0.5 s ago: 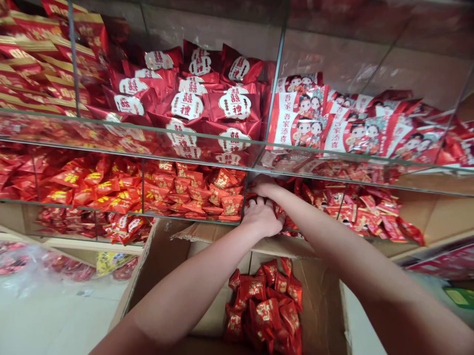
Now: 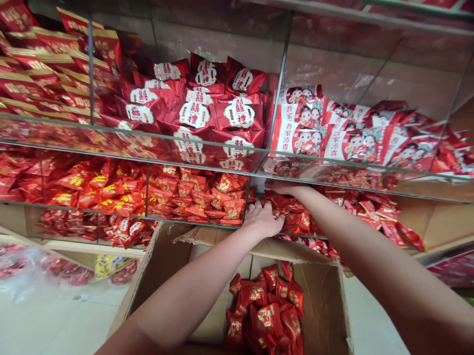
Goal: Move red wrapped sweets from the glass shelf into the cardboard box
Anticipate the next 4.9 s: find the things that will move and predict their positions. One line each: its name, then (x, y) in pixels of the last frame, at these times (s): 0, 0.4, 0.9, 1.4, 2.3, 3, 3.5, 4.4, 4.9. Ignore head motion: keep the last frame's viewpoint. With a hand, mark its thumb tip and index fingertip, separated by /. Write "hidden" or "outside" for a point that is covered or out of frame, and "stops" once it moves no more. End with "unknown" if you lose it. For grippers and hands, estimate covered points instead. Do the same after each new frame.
handful of red wrapped sweets: hidden hidden hidden hidden (281, 213) (281, 213) (295, 201) (239, 314) (233, 314)
left hand: (286, 215)/(269, 206) (283, 221)/(269, 206) (284, 220)/(269, 207) (286, 219)/(270, 207) (287, 224)/(272, 203) (275, 224)/(276, 204) (286, 210)/(291, 184) (222, 322)/(244, 291) (267, 264)/(280, 265)

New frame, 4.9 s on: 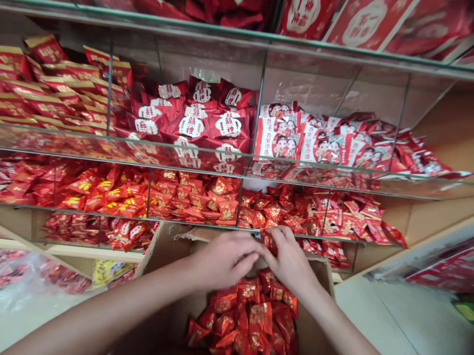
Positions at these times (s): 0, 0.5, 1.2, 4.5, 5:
open cardboard box: (236, 296) (236, 296) (236, 296) (281, 296) (268, 295)
right hand: (265, 242)/(265, 229) (267, 327)/(253, 314) (278, 215)/(280, 186) unknown

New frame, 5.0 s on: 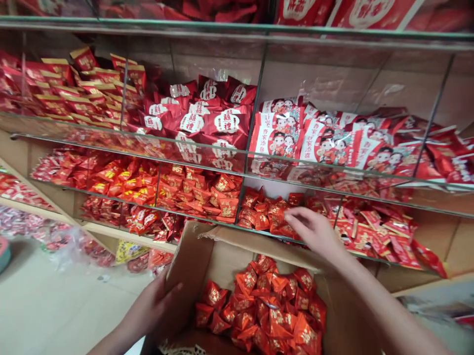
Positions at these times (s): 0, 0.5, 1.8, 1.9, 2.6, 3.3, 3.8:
open cardboard box: (263, 298) (261, 284) stops
left hand: (184, 283)/(187, 261) (217, 250)/(235, 240) (264, 216)/(265, 206) (266, 215)/(263, 202) (280, 224)/(276, 220) (277, 228)/(269, 219) (275, 231)/(266, 218)

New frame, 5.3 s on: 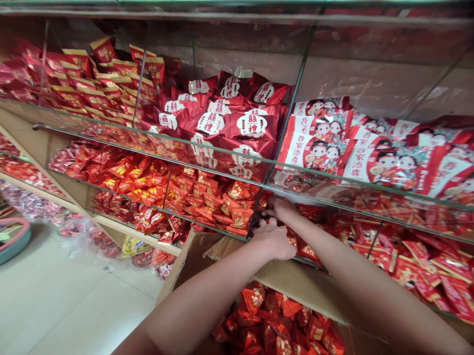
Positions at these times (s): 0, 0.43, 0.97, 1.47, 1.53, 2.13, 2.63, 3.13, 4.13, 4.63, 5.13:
left hand: (296, 249)/(284, 234) (297, 250)/(284, 235) (298, 250)/(284, 235) (296, 249)/(284, 235) (297, 249)/(284, 235) (299, 248)/(286, 235) (299, 247)/(285, 235) (299, 246)/(285, 234) (296, 241)/(273, 218) (297, 242)/(275, 221) (293, 235)/(274, 223)
right hand: (263, 210)/(270, 210) (265, 210)/(268, 209) (265, 211)/(271, 210) (265, 209)/(268, 201) (265, 209)/(267, 200) (275, 205)/(272, 202) (265, 205)/(264, 197) (266, 206)/(263, 203) (265, 203)/(262, 201) (261, 203)/(264, 205) (267, 204)/(267, 205)

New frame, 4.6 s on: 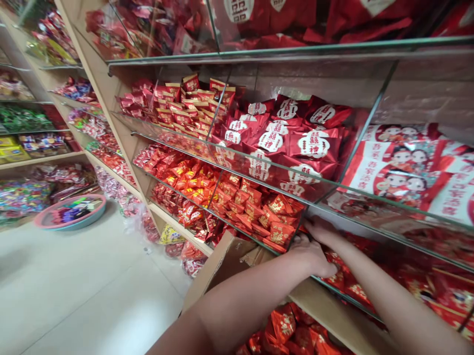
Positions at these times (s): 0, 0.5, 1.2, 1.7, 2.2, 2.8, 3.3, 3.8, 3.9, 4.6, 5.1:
small bunch of red wrapped sweets: hidden hidden hidden hidden hidden hidden hidden hidden hidden (350, 265) (379, 319)
left hand: (345, 271)/(315, 241) (339, 262)/(314, 243) (339, 260)/(313, 243) (333, 256)/(314, 243) (334, 256)/(310, 240) (323, 255)/(313, 246) (324, 254)/(310, 236) (324, 257)/(310, 238) (324, 256)/(311, 240) (332, 258)/(330, 243) (381, 328)/(381, 326)
right hand: (300, 218)/(302, 222) (307, 221)/(306, 222) (309, 230)/(308, 232) (299, 215)/(300, 219) (302, 221)/(305, 224) (333, 257)/(327, 259) (301, 225)/(305, 216) (298, 224)/(304, 216) (299, 224)/(303, 216) (354, 275)/(354, 261) (400, 333)/(380, 299)

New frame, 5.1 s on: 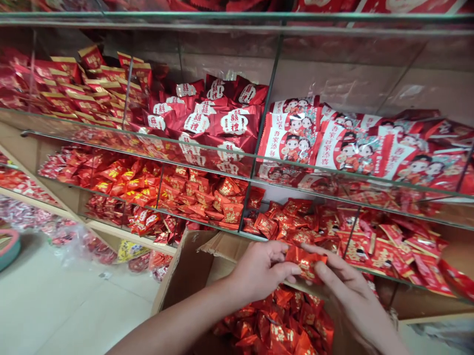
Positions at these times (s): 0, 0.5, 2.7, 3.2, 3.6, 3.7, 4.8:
small bunch of red wrapped sweets: (302, 261) (288, 268) (180, 293) (204, 306) (238, 302) (248, 289) hidden
left hand: (301, 268)/(302, 266) (299, 281)/(299, 258) (183, 302)/(195, 304) (205, 321)/(212, 320) (246, 315)/(251, 300) (254, 303)/(253, 275) (236, 237)/(241, 231)
right hand: (314, 265)/(305, 246) (302, 263)/(293, 258) unknown

